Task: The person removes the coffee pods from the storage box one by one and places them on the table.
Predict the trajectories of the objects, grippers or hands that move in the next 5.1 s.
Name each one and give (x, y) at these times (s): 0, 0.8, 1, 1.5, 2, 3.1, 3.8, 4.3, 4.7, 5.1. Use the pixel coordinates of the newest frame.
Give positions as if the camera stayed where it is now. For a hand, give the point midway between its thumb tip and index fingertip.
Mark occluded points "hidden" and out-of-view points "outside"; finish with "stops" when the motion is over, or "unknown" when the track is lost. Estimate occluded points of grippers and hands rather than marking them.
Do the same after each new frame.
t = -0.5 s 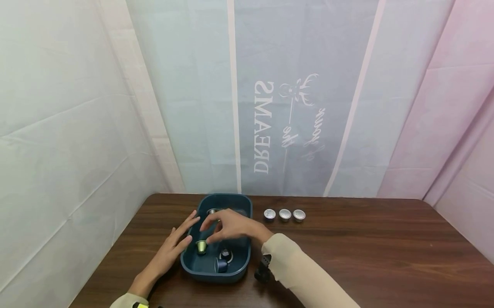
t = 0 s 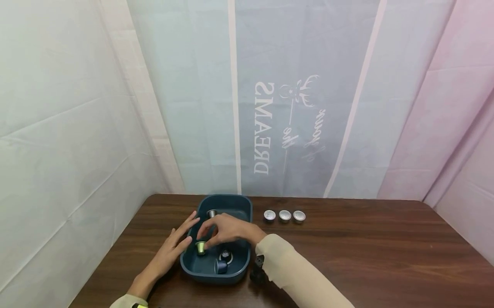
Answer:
green coffee pod: (201, 248) (202, 250) (205, 251) (208, 252) (208, 249) (226, 222) (270, 214) (303, 211) (317, 210) (319, 214)
right hand: (202, 246) (201, 252) (202, 256) (207, 260) (206, 257) (230, 229) (276, 222) (309, 219) (323, 216) (325, 220)

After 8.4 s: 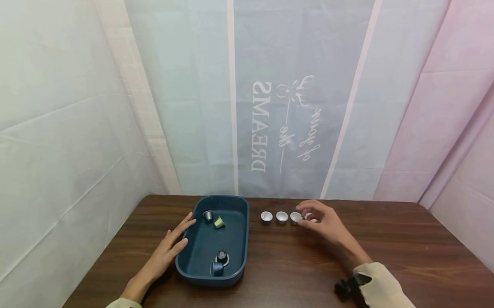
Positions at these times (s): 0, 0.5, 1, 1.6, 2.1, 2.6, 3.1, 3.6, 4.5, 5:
blue coffee pod: (216, 269) (216, 269) (216, 269) (216, 269) (216, 269) (216, 270) (212, 267) (214, 271) (212, 271) (217, 236)
right hand: (302, 218) (277, 219) (240, 232) (213, 255) (210, 264) (210, 272) (209, 272) (214, 279) (214, 279) (221, 244)

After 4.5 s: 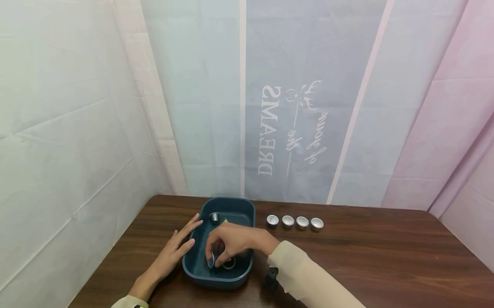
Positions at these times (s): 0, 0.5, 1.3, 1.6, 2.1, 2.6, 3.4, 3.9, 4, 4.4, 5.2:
blue coffee pod: (212, 260) (219, 225) (263, 215) (270, 219) (278, 226) (274, 233) (274, 233) (273, 233) stops
right hand: (213, 266) (222, 232) (266, 222) (274, 225) (282, 233) (279, 241) (277, 239) (278, 239) (277, 240) (277, 242) (275, 226)

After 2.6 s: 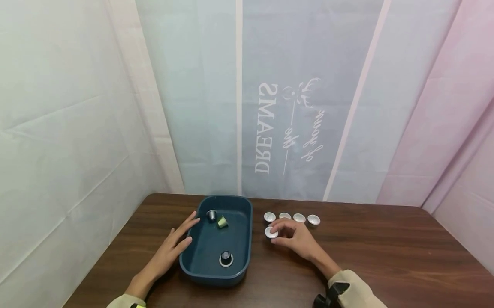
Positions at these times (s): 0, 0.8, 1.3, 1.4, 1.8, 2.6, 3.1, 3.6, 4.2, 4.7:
right hand: (276, 240) (275, 238) (275, 238) (275, 239) (274, 241) (273, 225) (249, 235) (230, 240) (224, 250) (226, 258)

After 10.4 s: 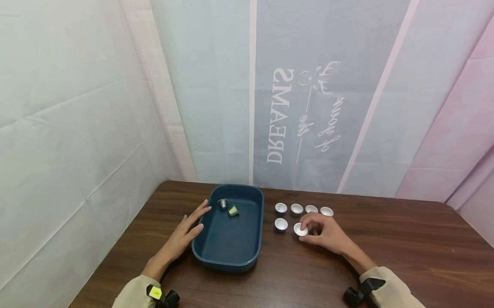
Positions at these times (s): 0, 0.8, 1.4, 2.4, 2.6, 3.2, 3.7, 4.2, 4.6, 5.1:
right hand: (307, 237) (305, 234) (306, 233) (306, 217) (302, 214) (263, 204) (244, 205) (235, 208) (233, 212) (235, 218)

